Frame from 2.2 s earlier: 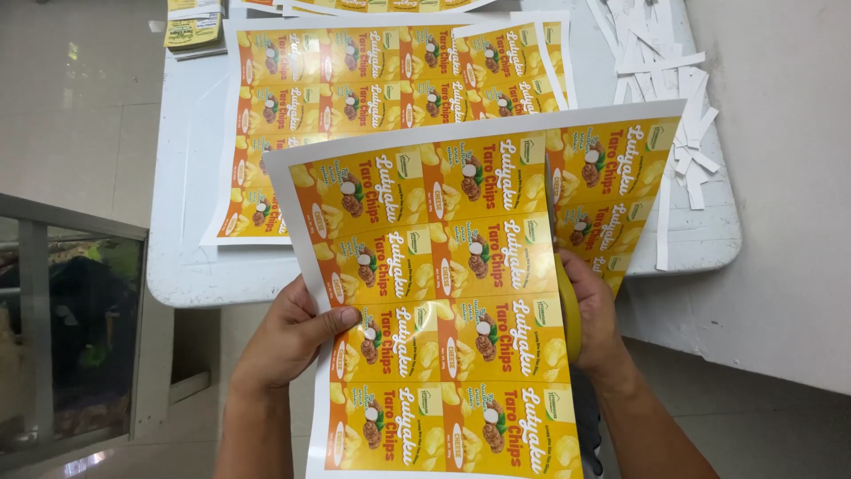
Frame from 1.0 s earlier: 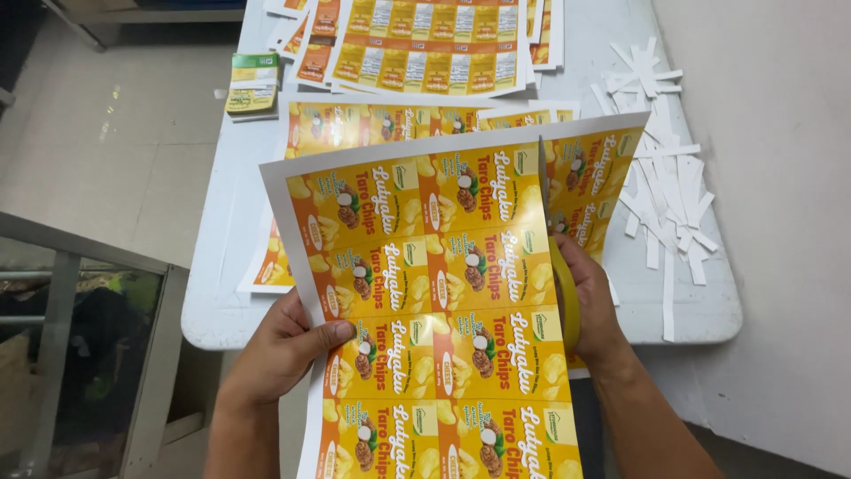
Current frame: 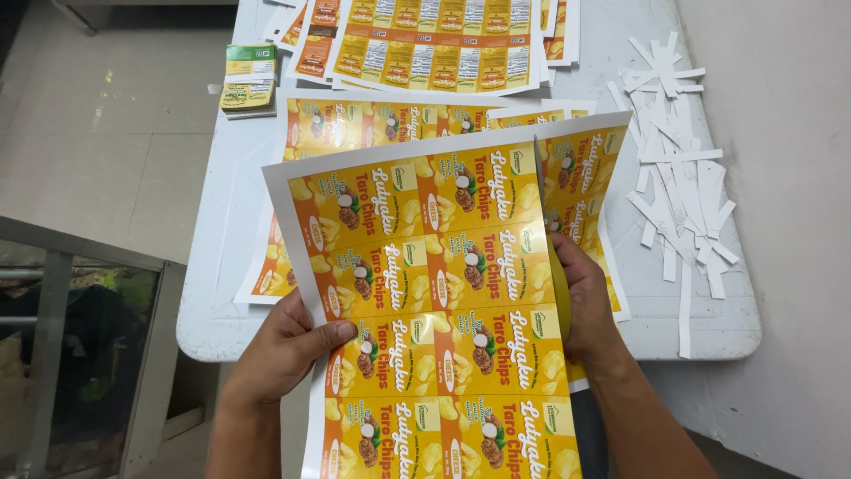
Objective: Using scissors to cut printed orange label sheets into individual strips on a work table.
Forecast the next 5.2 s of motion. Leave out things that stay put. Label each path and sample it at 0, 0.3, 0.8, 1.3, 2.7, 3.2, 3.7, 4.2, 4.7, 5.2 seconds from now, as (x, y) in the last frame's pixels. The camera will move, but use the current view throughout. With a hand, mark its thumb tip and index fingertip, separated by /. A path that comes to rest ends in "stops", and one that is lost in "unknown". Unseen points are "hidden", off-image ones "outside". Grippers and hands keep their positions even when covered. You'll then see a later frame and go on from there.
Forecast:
yellow-handled scissors: (558, 273) (560, 270) (555, 256) (559, 254) (541, 221) (668, 223) (567, 433) (540, 421) stops
orange taro chips label sheet: (428, 313) (427, 313) (428, 308) (430, 309) (422, 286) (328, 239) (426, 190) (495, 214) stops
narrow orange label strip: (580, 216) (585, 218) (576, 217) (580, 212) (561, 200) (584, 415) stops
left hand: (350, 330)/(360, 286) (350, 333)/(360, 290) (350, 328)/(360, 291) (355, 331)/(367, 298) (362, 307)/(373, 276) (273, 291)/(264, 262) (344, 215)/(339, 197) (388, 216)/(386, 195) stops
right hand: (513, 279)/(520, 243) (520, 272)/(520, 233) (519, 258)/(517, 229) (520, 252)/(515, 222) (521, 242)/(513, 200) (722, 245)/(623, 208) (577, 473)/(538, 405) (542, 465)/(510, 382) (540, 455)/(510, 381) (541, 456)/(510, 381)

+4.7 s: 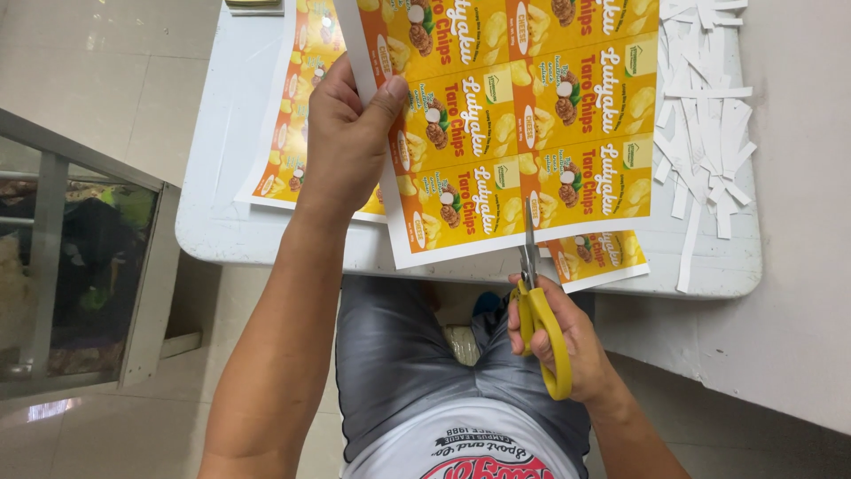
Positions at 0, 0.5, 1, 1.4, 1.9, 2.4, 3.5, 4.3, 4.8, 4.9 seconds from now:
orange taro chips label sheet: (516, 80) (515, 79) (515, 79) (516, 78) (516, 79) (515, 81) (509, 83) (523, 101) (526, 107) (525, 107)
left hand: (404, 78)/(403, 59) (404, 78)/(403, 58) (404, 77)/(403, 58) (405, 79)/(402, 60) (405, 78)/(404, 58) (404, 80)/(403, 63) (400, 81)/(397, 62) (425, 129)/(413, 82) (430, 141)/(418, 96) (430, 138)/(418, 95)
right hand: (537, 338)/(511, 280) (538, 338)/(511, 280) (536, 339)/(509, 282) (537, 339)/(510, 281) (536, 340)/(508, 283) (529, 330)/(509, 284) (522, 327)/(508, 284) (536, 336)/(514, 291) (534, 330)/(514, 292) (532, 329)/(513, 295)

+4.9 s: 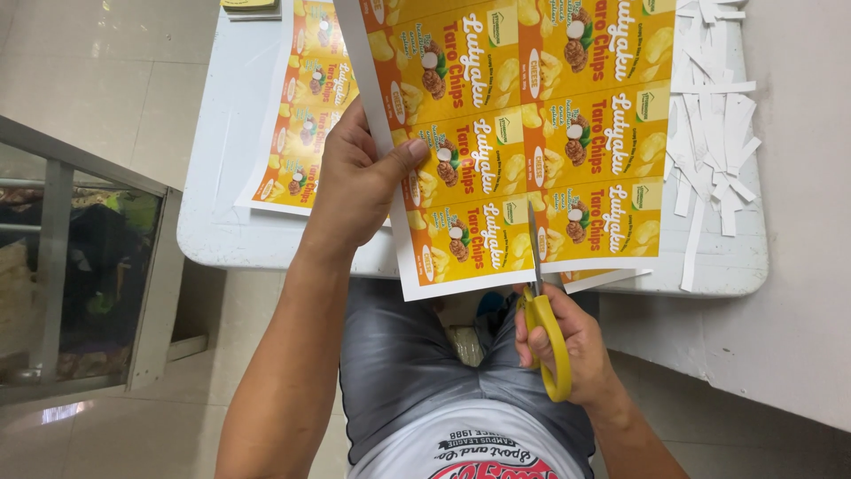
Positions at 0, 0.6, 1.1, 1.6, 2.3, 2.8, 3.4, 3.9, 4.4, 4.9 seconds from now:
yellow-handled scissors: (543, 309) (539, 305) (541, 307) (541, 308) (539, 304) (548, 315) (553, 320) (557, 316) (558, 318) (556, 310)
orange taro chips label sheet: (521, 109) (516, 109) (516, 113) (520, 124) (512, 121) (508, 129) (498, 139) (493, 144) (502, 148) (506, 146)
left hand: (425, 143)/(413, 98) (421, 143)/(408, 98) (422, 148)/(410, 106) (428, 159)/(417, 114) (425, 157)/(413, 113) (426, 168)/(416, 124) (422, 179)/(410, 133) (422, 184)/(411, 143) (425, 192)/(416, 152) (429, 194)/(421, 154)
right hand: (532, 332)/(513, 297) (525, 330)/(511, 289) (529, 334)/(513, 302) (529, 331)/(519, 320) (525, 323)/(551, 307) (545, 339)/(538, 270) (557, 345)/(518, 292) (553, 334)/(523, 296) (548, 329)/(529, 313) (545, 323)/(525, 310)

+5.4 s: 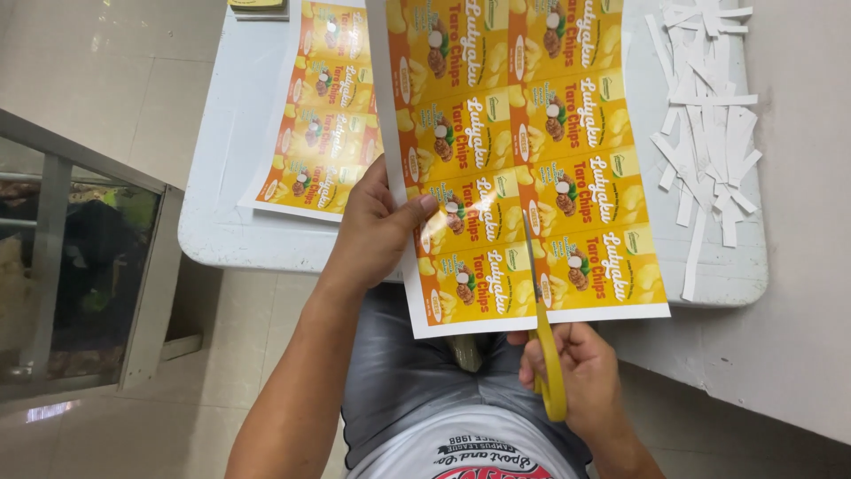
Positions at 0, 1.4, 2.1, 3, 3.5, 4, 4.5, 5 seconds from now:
yellow-handled scissors: (545, 329) (615, 338) (569, 324) (561, 329) (560, 330) (560, 330) (563, 332) (569, 346)
orange taro chips label sheet: (515, 166) (492, 143) (518, 162) (525, 166) (530, 167) (529, 168) (543, 166) (543, 176)
left hand: (435, 198)/(429, 157) (424, 203)/(401, 152) (453, 223)/(435, 171) (456, 231)/(437, 177) (459, 232)/(440, 176) (458, 233)/(438, 177) (453, 238)/(438, 186) (467, 213)/(459, 178)
right hand: (528, 346)/(552, 359) (666, 394)/(569, 306) (571, 344)/(537, 333) (554, 343)/(529, 326) (553, 347)/(530, 330) (550, 348)/(530, 319) (552, 359)/(540, 312) (552, 365)/(546, 314)

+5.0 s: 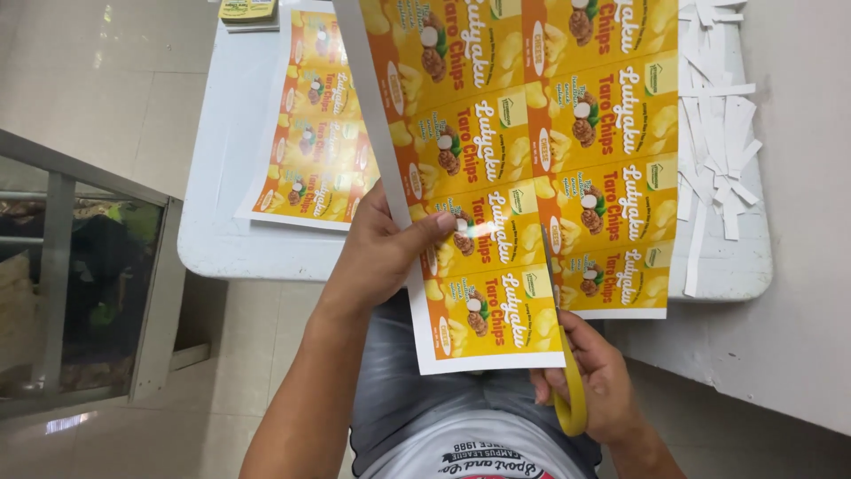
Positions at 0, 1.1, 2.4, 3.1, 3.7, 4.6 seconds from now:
orange taro chips label sheet: (529, 180) (529, 197) (528, 198) (541, 222) stops
left hand: (453, 220)/(446, 184) (460, 239)/(463, 206) (461, 236)/(460, 202) (475, 246)/(480, 223) (471, 244)/(472, 215) (470, 244)/(475, 218)

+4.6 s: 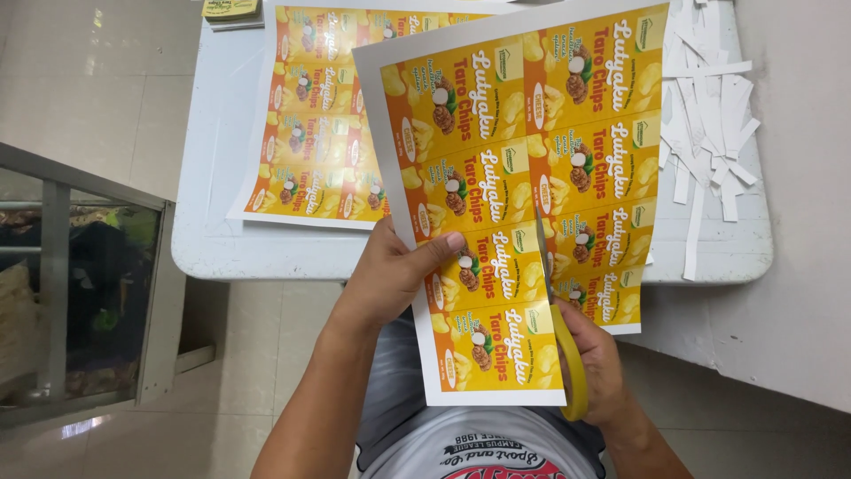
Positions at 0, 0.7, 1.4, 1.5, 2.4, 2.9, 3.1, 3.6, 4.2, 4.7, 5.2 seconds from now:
yellow-handled scissors: (562, 330) (561, 327) (571, 299) (571, 295) (567, 295) (568, 296) (568, 298) (568, 299) (563, 302) (576, 299) (574, 299)
orange taro chips label sheet: (525, 216) (521, 213) (543, 212) (543, 211) (538, 212) (544, 237) (546, 241) (545, 243) (540, 252) (550, 271) (547, 270)
left hand: (460, 240)/(465, 212) (460, 238)/(463, 212) (468, 208)/(474, 195) (466, 204)/(472, 189) (464, 206)/(468, 193) (469, 227)/(477, 212) (472, 233)/(479, 213) (471, 232)/(476, 215) (462, 198)/(468, 202) (477, 226)/(484, 215) (477, 226)/(482, 217)
right hand: (544, 357)/(529, 297) (531, 363)/(530, 296) (558, 315)/(533, 282) (557, 308)/(532, 278) (535, 327)/(529, 275) (557, 312)/(529, 282) (554, 306)/(525, 273) (531, 330)/(530, 273) (550, 314)/(529, 284) (546, 323)/(531, 282) (532, 330)/(530, 275)

